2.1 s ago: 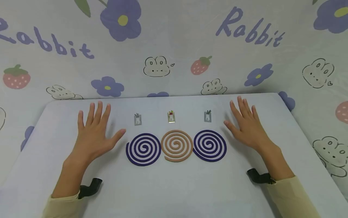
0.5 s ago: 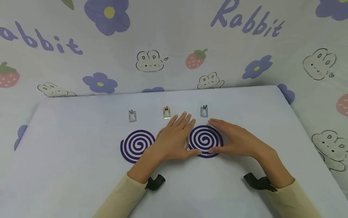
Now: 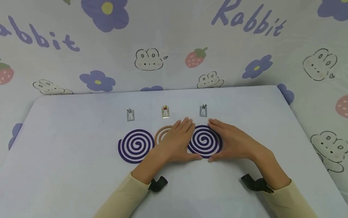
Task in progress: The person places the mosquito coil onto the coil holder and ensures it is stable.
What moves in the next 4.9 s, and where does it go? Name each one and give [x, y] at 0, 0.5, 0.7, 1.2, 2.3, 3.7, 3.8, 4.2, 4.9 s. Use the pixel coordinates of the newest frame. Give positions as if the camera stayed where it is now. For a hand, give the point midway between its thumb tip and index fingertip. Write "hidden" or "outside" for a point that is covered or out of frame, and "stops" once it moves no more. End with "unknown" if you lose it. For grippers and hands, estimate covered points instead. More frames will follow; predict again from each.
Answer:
purple mosquito coil: [204, 141] [205, 141] [205, 140] [205, 133] [209, 103] [208, 105] stops
left hand: [199, 137] [199, 138] [199, 137] [199, 131] [200, 96] [200, 99] stops
right hand: [208, 138] [208, 138] [208, 137] [208, 132] [215, 95] [211, 98] stops

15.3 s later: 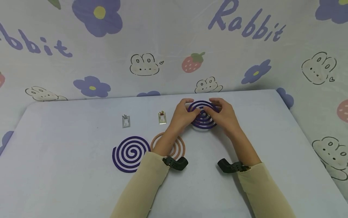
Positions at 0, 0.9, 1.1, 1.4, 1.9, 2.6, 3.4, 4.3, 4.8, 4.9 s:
tan mosquito coil: [168, 148] [168, 148] [168, 148] [168, 148] [168, 148] [169, 148] [169, 147] [167, 137] [165, 129] [164, 126]
left hand: [197, 105] [189, 109] [185, 116] [174, 125] [167, 139] [166, 145] [165, 146] [163, 137] [160, 121] [158, 117]
right hand: [208, 104] [204, 100] [198, 105] [190, 112] [176, 133] [175, 143] [175, 144] [174, 136] [173, 127] [173, 124]

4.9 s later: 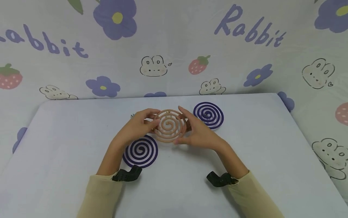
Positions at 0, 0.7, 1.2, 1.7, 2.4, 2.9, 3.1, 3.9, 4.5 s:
tan mosquito coil: [169, 125] [170, 112] [169, 107] [169, 110] [170, 110] [169, 111] [169, 112] [167, 113] [167, 113]
left hand: [165, 116] [165, 105] [165, 102] [167, 106] [168, 105] [167, 107] stops
right hand: [179, 123] [179, 107] [178, 101] [177, 102] [176, 102] [176, 103] [177, 103] [174, 105] [174, 104]

